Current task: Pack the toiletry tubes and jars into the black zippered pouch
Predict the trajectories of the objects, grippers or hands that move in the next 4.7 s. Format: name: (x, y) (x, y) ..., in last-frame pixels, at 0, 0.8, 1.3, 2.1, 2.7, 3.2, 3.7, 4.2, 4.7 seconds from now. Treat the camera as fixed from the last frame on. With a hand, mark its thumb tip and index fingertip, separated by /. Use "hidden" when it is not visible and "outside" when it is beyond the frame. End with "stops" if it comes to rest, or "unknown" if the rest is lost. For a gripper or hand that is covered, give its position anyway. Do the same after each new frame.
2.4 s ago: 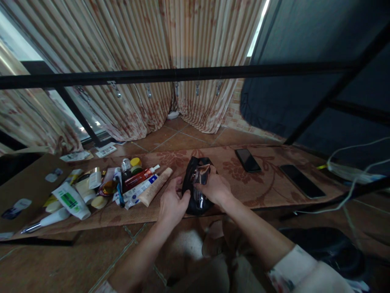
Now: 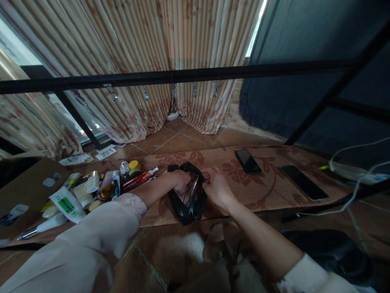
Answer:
black zippered pouch: (188, 195) (190, 196) (189, 193) (188, 197) (189, 192) (191, 184) stops
left hand: (181, 197)/(187, 186) (193, 194)/(191, 189) (195, 189)/(193, 184) (185, 175)/(181, 170) (178, 192)/(183, 181) (186, 184)/(183, 172) (171, 184)/(170, 175) unknown
right hand: (207, 185)/(200, 175) (206, 183)/(200, 176) (205, 185)/(198, 175) (198, 183)/(198, 176) (204, 181)/(200, 176) (198, 179)/(197, 171) (204, 175)/(198, 174) stops

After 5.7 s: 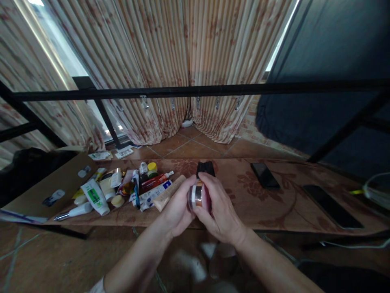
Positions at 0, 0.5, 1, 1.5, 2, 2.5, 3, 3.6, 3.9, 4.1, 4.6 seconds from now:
black zippered pouch: (205, 168) (205, 168) (205, 168) (205, 168) (211, 191) (207, 191) (205, 189) stops
small pink jar with metallic band: (197, 196) (210, 196) (208, 191) (203, 174) (203, 178) stops
beige cosmetic tube: (169, 193) (169, 193) (169, 193) (169, 193) (169, 193) (169, 193) (169, 193) (173, 188) (177, 188) (177, 187) (180, 188)
left hand: (196, 176)/(207, 186) (203, 186)/(211, 194) (207, 186)/(212, 186) (212, 161)/(210, 165) (213, 174)/(211, 170) (201, 180)/(200, 175) (162, 209)/(163, 199) (168, 202)/(167, 192) (176, 201)/(171, 191) stops
right hand: (196, 208)/(198, 177) (213, 205)/(207, 180) (211, 197)/(206, 177) (217, 179)/(222, 168) (221, 194)/(217, 178) (219, 194)/(218, 178) (217, 188)/(219, 176) (216, 192)/(215, 180) (217, 195)/(214, 180) (218, 195)/(213, 177) (215, 191)/(208, 185)

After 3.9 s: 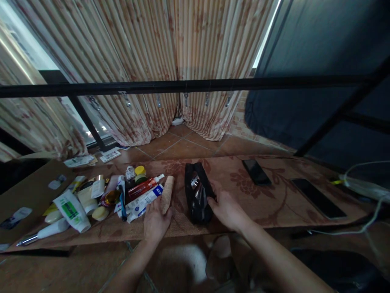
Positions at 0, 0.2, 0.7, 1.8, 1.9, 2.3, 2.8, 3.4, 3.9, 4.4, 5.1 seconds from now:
beige cosmetic tube: (167, 195) (168, 194) (176, 196) (170, 194) (170, 194) (170, 193) (169, 196) (164, 195) stops
right hand: (210, 199)/(206, 183) (211, 200)/(206, 180) (209, 196)/(201, 189) (193, 222)/(198, 218) (194, 220)/(197, 218) (195, 224)/(199, 219) (198, 225)/(200, 223) stops

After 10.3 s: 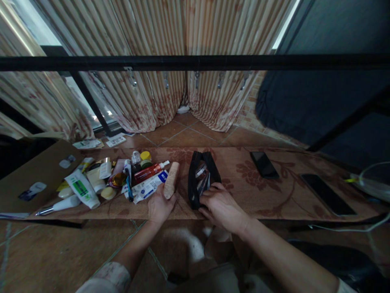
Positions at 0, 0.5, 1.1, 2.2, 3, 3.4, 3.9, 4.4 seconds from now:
blue toothbrush: (129, 187) (129, 187) (129, 187) (129, 187) (125, 182) (143, 177) (158, 187) (165, 175)
left hand: (173, 194)/(165, 185) (173, 194)/(165, 186) (172, 192)/(163, 182) (142, 198)/(137, 189) (126, 189)/(128, 190) (145, 189)/(143, 185) (150, 184)/(147, 179) (173, 176)/(169, 167)
right hand: (201, 211)/(203, 210) (201, 211)/(203, 210) (201, 211)/(203, 210) (216, 181)/(211, 179) (216, 183)/(211, 181) (215, 184)/(209, 183) (214, 184)/(209, 183) (214, 186)/(215, 171)

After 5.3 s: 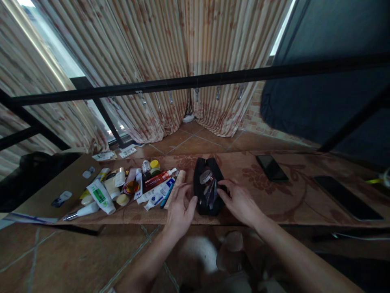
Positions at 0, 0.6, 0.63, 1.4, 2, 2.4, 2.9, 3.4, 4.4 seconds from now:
beige cosmetic tube: (175, 188) (179, 186) (179, 187) (188, 181) (212, 179) (241, 161) (214, 171) (204, 180) (212, 184)
left hand: (194, 198)/(193, 187) (181, 203)/(174, 190) (181, 202)/(174, 189) (194, 196)/(191, 184) (211, 202)/(207, 184) (201, 186)/(191, 175) (193, 189)/(190, 175) (194, 189)/(193, 177) (194, 187)/(196, 172)
right hand: (220, 190)/(217, 185) (218, 189)/(215, 186) (218, 189)/(215, 186) (218, 184)/(214, 185) (209, 194)/(211, 172) (232, 172)/(242, 159) (215, 187)/(222, 167) (208, 194)/(209, 193) (226, 192)/(222, 171)

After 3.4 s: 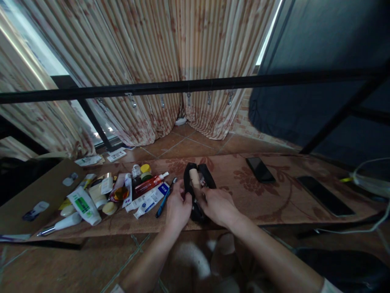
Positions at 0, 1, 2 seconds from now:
beige cosmetic tube: (196, 184) (205, 188) (206, 186)
left hand: (187, 194)/(186, 181) (187, 192)/(189, 176) (201, 185)/(203, 172)
right hand: (201, 198)/(201, 198) (219, 195)/(214, 174) (212, 194)/(208, 188)

